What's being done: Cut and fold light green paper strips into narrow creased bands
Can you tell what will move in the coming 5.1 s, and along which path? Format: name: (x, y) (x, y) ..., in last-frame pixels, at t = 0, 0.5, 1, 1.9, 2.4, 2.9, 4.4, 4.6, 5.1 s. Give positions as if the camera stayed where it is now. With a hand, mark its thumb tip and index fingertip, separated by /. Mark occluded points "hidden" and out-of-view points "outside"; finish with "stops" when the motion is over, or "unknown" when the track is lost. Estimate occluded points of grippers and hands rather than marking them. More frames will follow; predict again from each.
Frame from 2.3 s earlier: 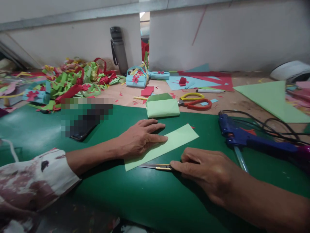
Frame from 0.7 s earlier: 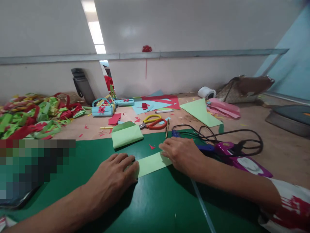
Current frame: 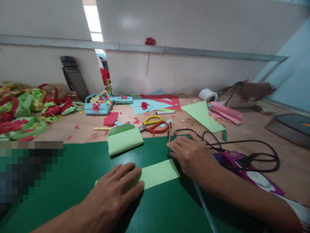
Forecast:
light green paper strip: (144, 177) (146, 178) (147, 173) (144, 166) (148, 165) (150, 170) (151, 164) stops
left hand: (136, 198)/(146, 186) (135, 192)/(144, 181) (136, 179)/(136, 169) (137, 177)/(136, 169) (140, 178)/(139, 169) (146, 174)/(146, 172) (148, 179)/(146, 173) (147, 177)/(146, 173) (150, 177)/(146, 174)
right hand: (173, 150)/(169, 151) (170, 165)/(171, 164) (165, 174)/(165, 177) (170, 167)/(169, 177) (167, 166)/(171, 177) unknown

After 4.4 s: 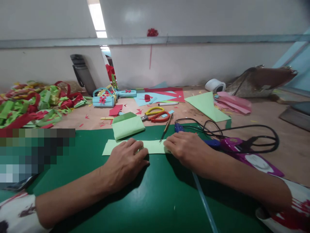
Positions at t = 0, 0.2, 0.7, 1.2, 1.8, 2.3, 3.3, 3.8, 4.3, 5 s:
light green paper strip: (150, 147) (149, 147) (150, 147) (149, 145) (148, 158) (144, 161) (144, 164) (146, 162) stops
light green paper strip: hidden hidden hidden (148, 140) (129, 138) stops
left hand: (147, 159)/(146, 155) (147, 158)/(146, 155) (149, 157)/(146, 155) (146, 156)/(147, 147) (139, 159)/(143, 159) (122, 163)/(131, 158) (129, 165)/(125, 178) (133, 161)/(130, 173) (132, 160)/(128, 171) (130, 159)/(126, 171)
right hand: (173, 148)/(171, 152) (174, 153)/(171, 157) (170, 149)/(169, 153) (171, 140)/(165, 143) (163, 157)/(159, 161) (165, 164)/(164, 172) (160, 165)/(168, 172) (160, 161)/(168, 170) (162, 159)/(169, 168) (162, 157)/(169, 168)

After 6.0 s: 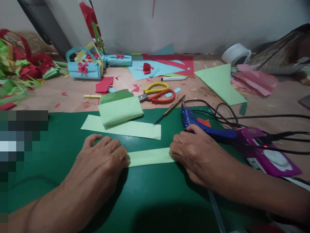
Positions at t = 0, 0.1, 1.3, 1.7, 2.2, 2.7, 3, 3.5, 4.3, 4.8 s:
light green paper strip: (149, 157) (149, 157) (147, 156) (147, 156) (148, 157) (146, 157) (145, 156) (149, 158) (155, 160) (152, 162)
left hand: (124, 159)/(121, 170) (125, 158)/(121, 169) (121, 154)/(120, 164) (121, 155)/(121, 166) (125, 155)/(121, 167) (123, 162)/(139, 162) (123, 164)/(146, 164) (126, 170)/(144, 166) (124, 161)/(145, 155) (135, 162)/(147, 156)
right hand: (184, 158)/(181, 163) (184, 158)/(181, 162) (183, 158)/(179, 161) (182, 156)/(179, 161) (184, 158)/(180, 162) (170, 159)/(154, 156) (166, 167)/(147, 163) (192, 165)/(174, 163) (188, 151)/(178, 156) (167, 157)/(164, 163)

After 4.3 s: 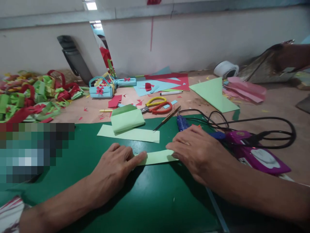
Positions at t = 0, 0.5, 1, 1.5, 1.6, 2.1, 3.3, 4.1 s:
light green paper strip: (154, 157) (152, 160) (145, 161) (138, 159) (137, 160) (136, 160) (136, 160) (142, 159)
left hand: (129, 158)/(146, 155) (138, 159)/(148, 156) (134, 160)/(136, 163) (121, 159)/(116, 170) (119, 158)/(113, 170) (115, 158)/(109, 169) (114, 160)/(111, 169) (116, 164)/(138, 158)
right hand: (177, 148)/(171, 153) (164, 155)/(162, 161) (155, 161)/(160, 165) (157, 158)/(161, 163) (157, 157)/(161, 163) (158, 155)/(161, 162) (155, 152)/(160, 161) (156, 151)/(159, 159)

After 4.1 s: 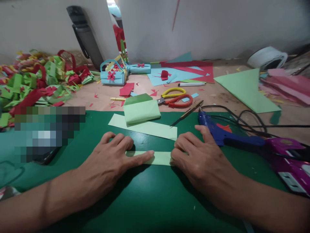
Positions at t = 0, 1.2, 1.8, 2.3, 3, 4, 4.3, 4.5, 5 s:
light green paper strip: (157, 158) (156, 158) (163, 157) (165, 159) (166, 159) (171, 156) (161, 159) (157, 158) (154, 157)
left hand: (128, 159)/(153, 156) (106, 167)/(127, 163) (168, 213)/(169, 168) (139, 186)/(148, 170) (133, 181)/(135, 172) (165, 163)/(168, 158) (153, 163)/(158, 159) (145, 167)/(155, 161) (141, 159)/(146, 165)
right hand: (175, 151)/(177, 160) (177, 152)/(180, 163) (174, 159)/(174, 165) (203, 176)/(193, 177) (220, 178)/(210, 179) (187, 161)/(187, 166) (190, 163)/(188, 169) (189, 162)/(186, 169) (189, 158)/(188, 170)

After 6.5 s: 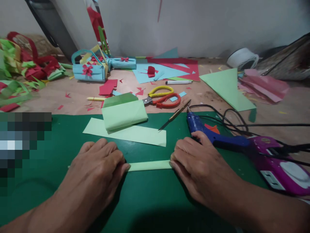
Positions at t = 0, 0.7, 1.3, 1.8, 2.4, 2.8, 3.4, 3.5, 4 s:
light green paper strip: (139, 166) (139, 166) (139, 166) (138, 166) (135, 166) (146, 166) (147, 168) (145, 167) (138, 168)
left hand: (127, 163)/(119, 174) (127, 161)/(119, 174) (126, 160)/(120, 173) (123, 165)/(120, 174) (123, 175)/(143, 168) (122, 173)/(142, 168) (122, 170)/(141, 168) (122, 171)/(140, 170) (121, 172)/(129, 173)
right hand: (175, 159)/(178, 170) (173, 158)/(177, 168) (172, 158)/(178, 168) (175, 156)/(174, 164) (165, 174)/(143, 165) (177, 175)/(162, 166) (196, 174)/(177, 167) (182, 180)/(162, 171) (164, 180)/(150, 172)

